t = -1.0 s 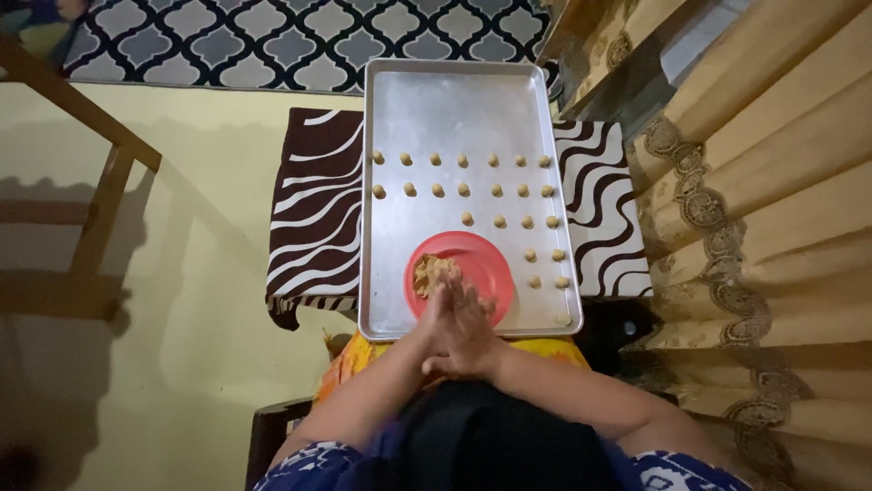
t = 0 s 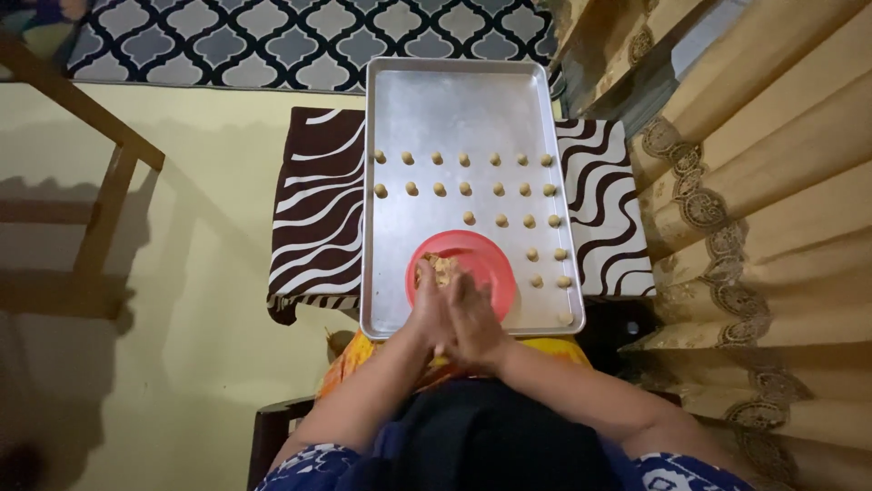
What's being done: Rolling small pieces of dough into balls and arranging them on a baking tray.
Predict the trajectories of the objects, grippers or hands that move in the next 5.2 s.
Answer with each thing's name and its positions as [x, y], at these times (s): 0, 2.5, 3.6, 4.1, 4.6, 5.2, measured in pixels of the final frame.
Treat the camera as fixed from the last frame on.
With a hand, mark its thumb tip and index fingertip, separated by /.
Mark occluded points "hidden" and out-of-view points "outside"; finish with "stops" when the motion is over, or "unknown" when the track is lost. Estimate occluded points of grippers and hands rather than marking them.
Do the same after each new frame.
left hand: [423, 257]/[470, 278] [422, 257]/[487, 269] [426, 259]/[480, 271] [443, 282]/[472, 254] [423, 262]/[488, 271] [412, 251]/[474, 257]
right hand: [429, 351]/[453, 273] [439, 307]/[469, 243] [421, 336]/[445, 261] [431, 348]/[442, 267] [468, 326]/[454, 276] [434, 347]/[432, 297]

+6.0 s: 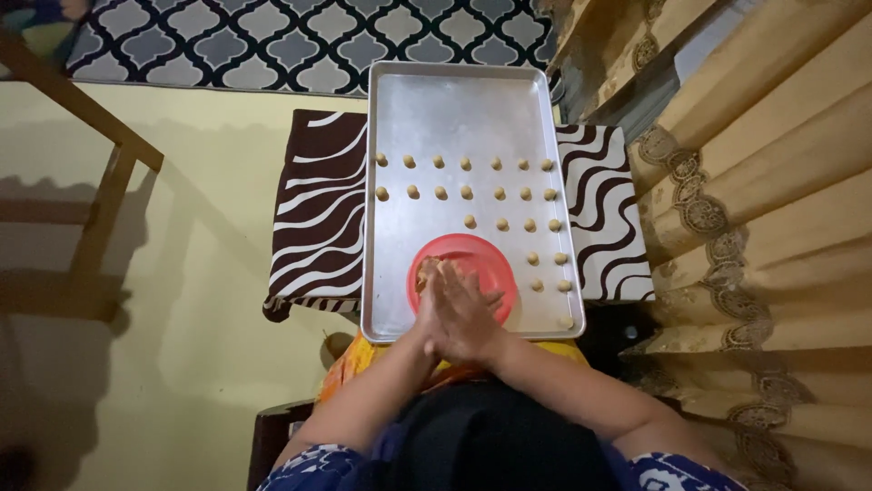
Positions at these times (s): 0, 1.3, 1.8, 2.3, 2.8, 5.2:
left hand: [417, 245]/[480, 263] [428, 296]/[472, 237] [415, 318]/[414, 283] [454, 269]/[458, 271] [417, 261]/[482, 269] [407, 259]/[469, 266]
right hand: [420, 354]/[432, 283] [411, 354]/[428, 275] [437, 319]/[462, 248] [424, 375]/[421, 302] [428, 365]/[420, 319] [423, 344]/[426, 285]

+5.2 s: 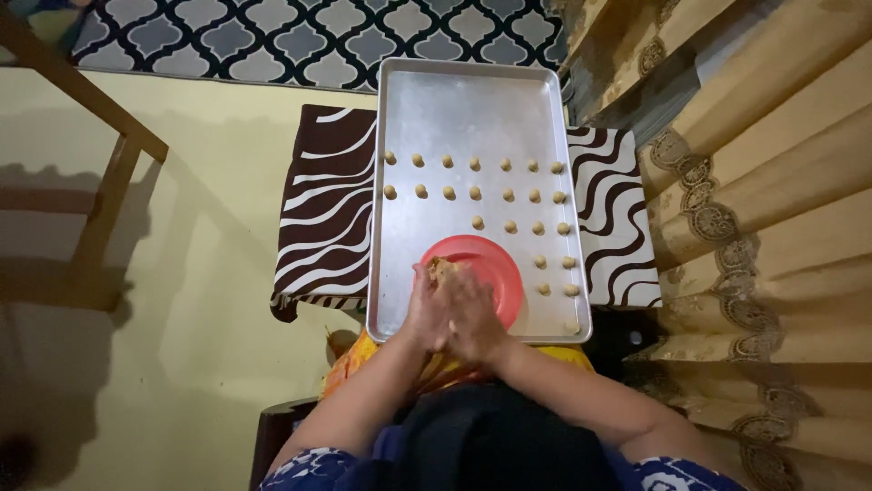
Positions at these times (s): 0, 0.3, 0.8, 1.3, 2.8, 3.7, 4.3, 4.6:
left hand: [414, 259]/[476, 267] [426, 263]/[479, 276] [426, 290]/[464, 274] [405, 259]/[460, 267] [431, 254]/[443, 255] [435, 277]/[429, 262] [435, 271]/[431, 259] [432, 267]/[429, 259]
right hand: [428, 345]/[431, 285] [423, 325]/[441, 267] [428, 308]/[445, 260] [446, 326]/[430, 306] [448, 225]/[448, 210] [448, 297]/[450, 274] [460, 289]/[469, 271] [460, 297]/[455, 291]

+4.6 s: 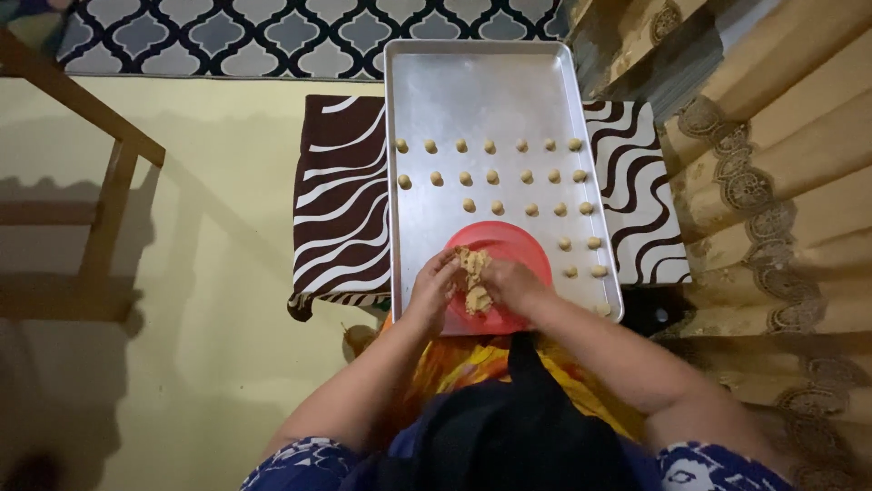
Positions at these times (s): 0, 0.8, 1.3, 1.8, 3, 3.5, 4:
left hand: [460, 258]/[453, 250] [439, 256]/[470, 259] [413, 241]/[443, 237] [389, 240]/[444, 236] [411, 254]/[455, 236] [445, 267]/[470, 254] [451, 260]/[432, 242]
right hand: [485, 287]/[479, 281] [450, 302]/[445, 300] [481, 291]/[487, 280] [484, 273]/[485, 263] [446, 285]/[447, 234] [429, 283]/[457, 230] [423, 325]/[438, 255]

